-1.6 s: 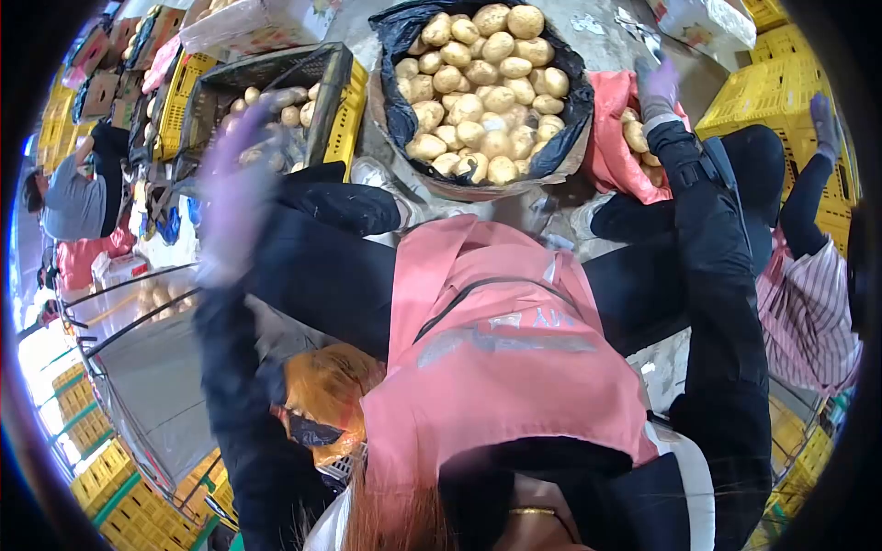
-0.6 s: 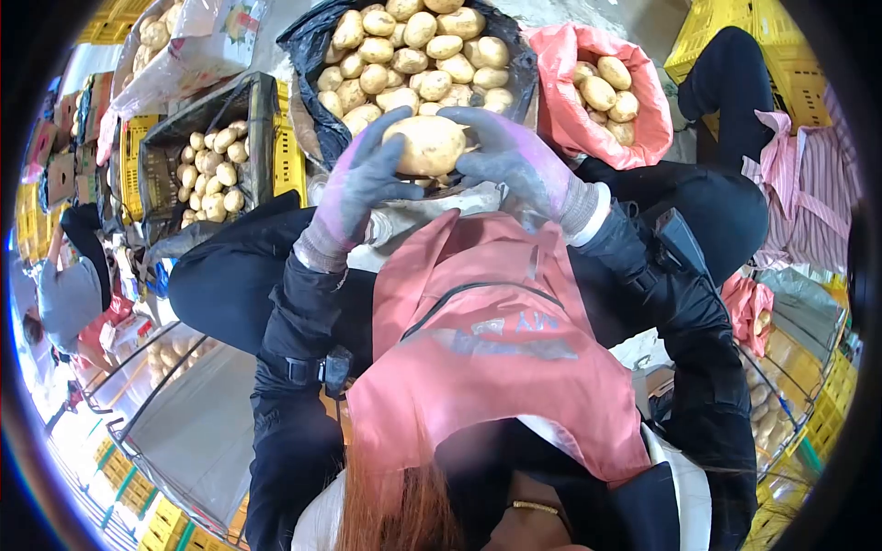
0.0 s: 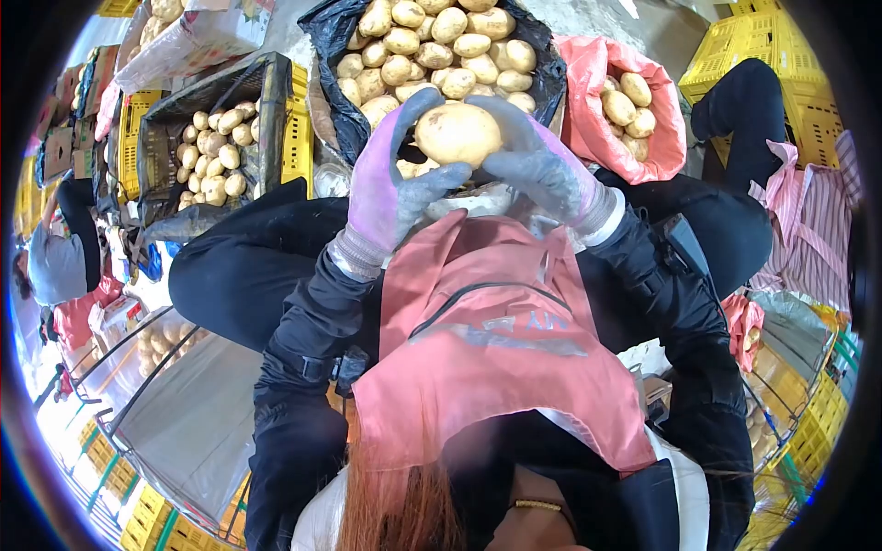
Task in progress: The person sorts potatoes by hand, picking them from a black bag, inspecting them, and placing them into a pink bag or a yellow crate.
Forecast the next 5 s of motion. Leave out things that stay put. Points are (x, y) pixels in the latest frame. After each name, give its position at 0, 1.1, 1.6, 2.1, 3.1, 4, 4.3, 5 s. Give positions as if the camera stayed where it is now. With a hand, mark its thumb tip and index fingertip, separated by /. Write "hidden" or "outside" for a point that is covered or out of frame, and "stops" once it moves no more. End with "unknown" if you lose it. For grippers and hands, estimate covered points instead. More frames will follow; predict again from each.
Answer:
large oval potato: (458, 135) (476, 142) (182, 138) hidden hidden hidden hidden hidden
pale oval potato: hidden hidden (388, 165) (450, 160) (467, 145) (361, 96) (218, 125) hidden
left hand: (463, 170)/(429, 101) (444, 151)/(442, 121) (289, 105)/(285, 87) (450, 176)/(446, 135) (465, 176)/(457, 117) (353, 123)/(349, 88) (323, 87)/(313, 70) (394, 126)/(358, 105)
right hand: (488, 161)/(473, 106) (496, 176)/(489, 108) (530, 115)/(524, 81) (534, 111)/(521, 89) (507, 125)/(486, 109) (543, 112)/(517, 111) (548, 106)/(520, 99) (549, 129)/(518, 118)

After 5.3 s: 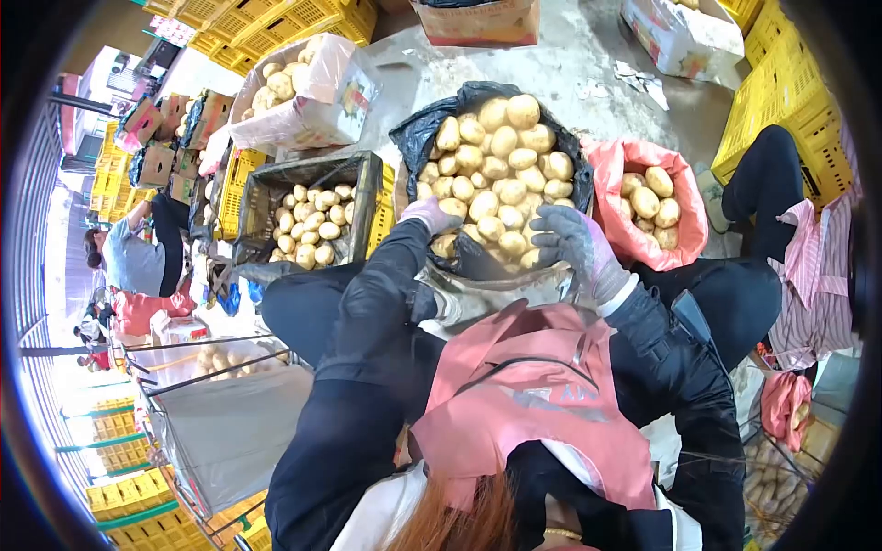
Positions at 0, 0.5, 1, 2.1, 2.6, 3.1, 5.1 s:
large yellow potato: (448, 211) (297, 105) hidden hidden hidden hidden hidden
roundish pale potato: hidden hidden hidden hidden (492, 242) (508, 258) (466, 246)
left hand: (461, 219)/(435, 200) (283, 107)/(304, 102) (468, 279)/(469, 251) (469, 230)/(464, 230) (481, 249)/(482, 215) (495, 246)/(500, 230) (480, 251)/(468, 216)
right hand: (552, 214)/(539, 210) (542, 219)/(530, 217) (538, 222)/(524, 221) (549, 229)/(534, 219) (529, 247)/(517, 237) (507, 274)/(511, 226) (505, 252)/(495, 237)

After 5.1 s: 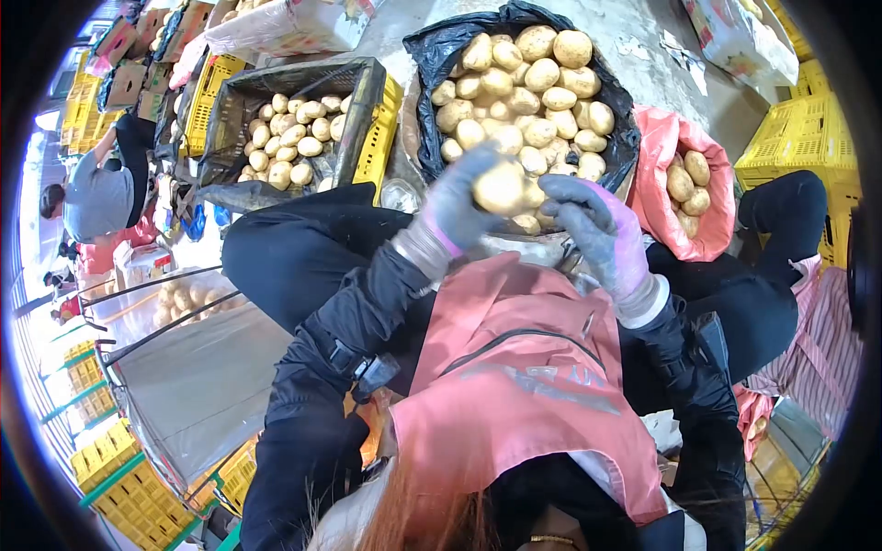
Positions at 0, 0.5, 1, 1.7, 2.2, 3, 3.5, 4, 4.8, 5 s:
smooth oblong potato: hidden (511, 138) (541, 152) (556, 185) (293, 85) hidden hidden hidden hidden hidden
long blemished potato: hidden hidden hidden hidden hidden (558, 180) (404, 92) hidden hidden hidden
long scuffed potato: hidden hidden hidden hidden hidden hidden hidden hidden (480, 48) (495, 60)
left hand: (518, 199)/(508, 151) (529, 142)/(507, 113) (551, 170)/(543, 130) (563, 209)/(562, 156) (417, 101)/(417, 78) (554, 175)/(559, 145) (350, 89)/(401, 71) (44, 334)/(43, 323) (487, 62)/(492, 35) (508, 61)/(498, 49)
right hand: (563, 212)/(552, 190) (605, 173)/(592, 157) (606, 188)/(591, 168) (582, 211)/(581, 170) (625, 182)/(611, 160) (579, 212)/(562, 190) (585, 200)/(567, 176) (585, 202)/(563, 180) (603, 192)/(580, 179) (609, 190)/(583, 177)

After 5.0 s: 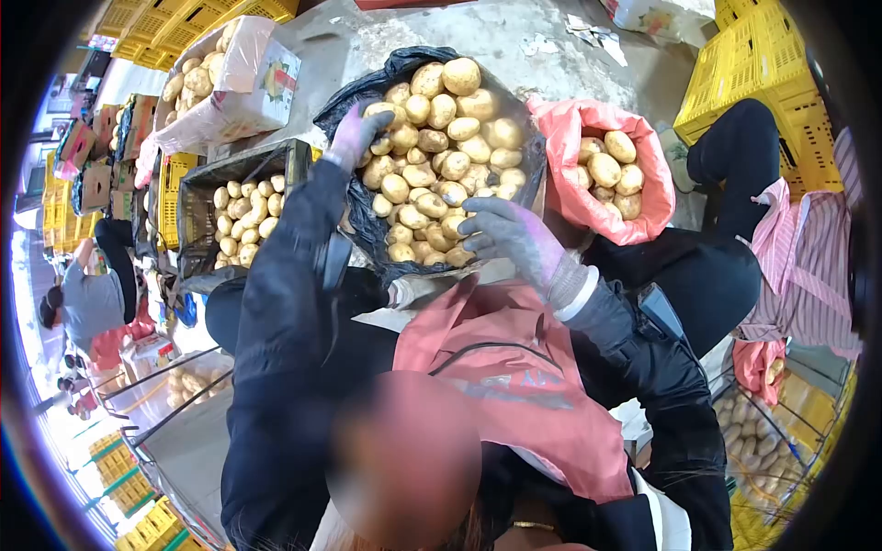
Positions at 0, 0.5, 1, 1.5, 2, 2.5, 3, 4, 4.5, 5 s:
long scuffed potato: (383, 117) (466, 224) (454, 219) (105, 345) hidden hidden hidden hidden hidden hidden
large round potato: (462, 76) (462, 76) (462, 76) (462, 76) (462, 76) (465, 73) (464, 202) (561, 145) (610, 147) hidden
very large pale oval potato: (477, 103) (477, 103) (477, 103) (477, 103) (477, 103) (477, 103) (477, 103) (477, 103) (477, 103) (469, 85)
left hand: (392, 115)/(385, 104) (440, 226)/(451, 202) (460, 246)/(441, 195) (99, 368)/(96, 342) (277, 160)/(291, 147) (480, 86)/(459, 57) (454, 213)/(452, 170) (454, 240)/(447, 199) (393, 205)/(400, 185) (398, 188)/(401, 168)
right hand: (483, 212)/(467, 204) (497, 220)/(476, 209) (484, 238)/(479, 196) (498, 215)/(482, 199) (493, 210)/(476, 196) (503, 189)/(485, 176) (484, 233)/(486, 193) (576, 157)/(569, 144) (597, 134)/(600, 112) (468, 100)/(463, 88)

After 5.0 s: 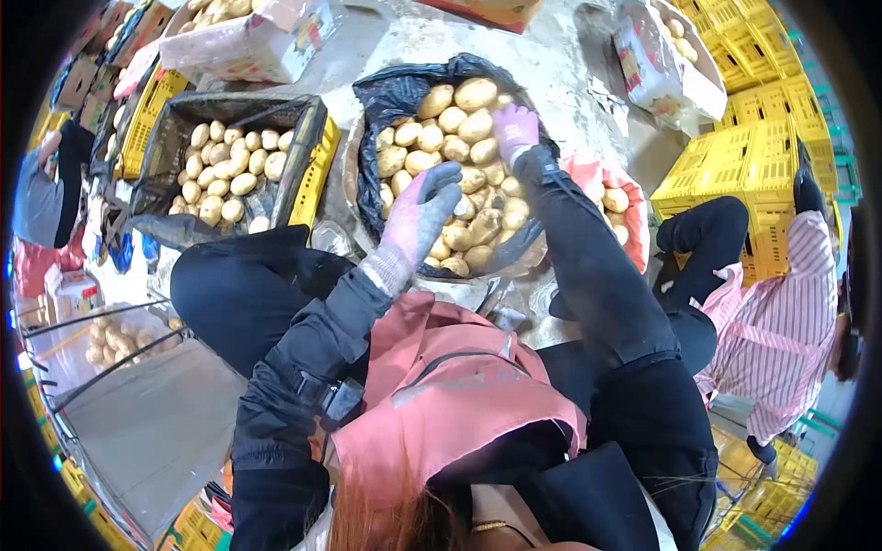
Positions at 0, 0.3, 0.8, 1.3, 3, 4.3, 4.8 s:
very large pale oval potato: (507, 113) (492, 154) (504, 231) (500, 238) hidden hidden hidden
large speckled potato: hidden hidden hidden hidden hidden (507, 251) (537, 229)
left hand: (458, 189)/(455, 170) (450, 185)/(446, 166) (474, 225)/(481, 198) (500, 277)/(484, 196) (350, 182)/(344, 152) (466, 242)/(471, 222) (501, 237)/(490, 194)
right hand: (503, 126)/(502, 114) (481, 176)/(495, 138) (524, 264)/(516, 213) (516, 277)/(528, 207) (483, 138)/(481, 120) (503, 266)/(505, 218) (571, 216)/(550, 201)

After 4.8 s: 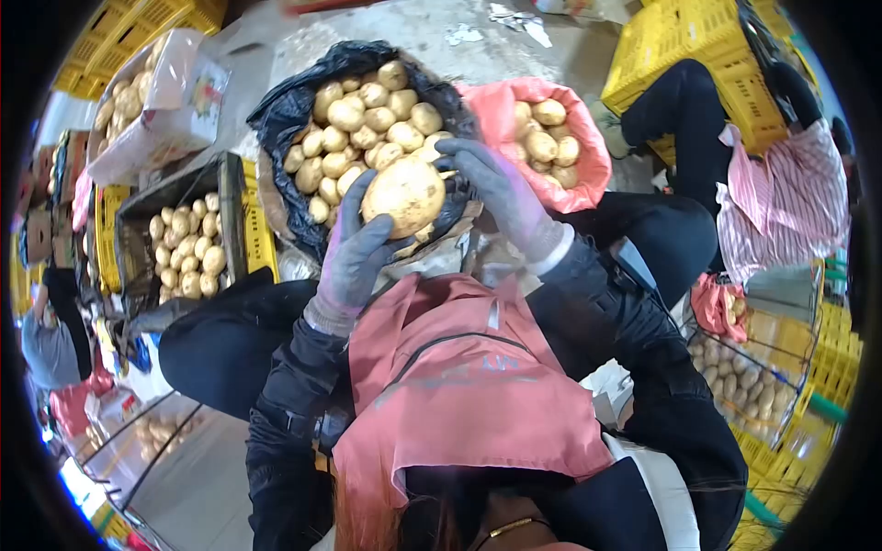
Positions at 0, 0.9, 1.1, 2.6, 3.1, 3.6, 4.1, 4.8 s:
large speckled potato: (404, 197) (569, 110) (550, 122) stops
medium yellow potato: hidden hidden hidden (416, 248) (409, 226) (406, 225) (410, 233) (407, 235)
left hand: (383, 219)/(371, 176) (355, 207)/(359, 183) (359, 207)/(365, 183) (403, 236)/(405, 210) (386, 226)/(394, 205) (396, 242)/(396, 205) (396, 224)/(398, 205) (384, 219)/(391, 209)
right hand: (458, 160)/(438, 152) (568, 110)/(570, 104) (551, 123)/(573, 115) (410, 222)/(411, 222) (412, 250)/(405, 190) (409, 239)/(406, 195) (414, 245)/(408, 206) (413, 246)/(407, 206)

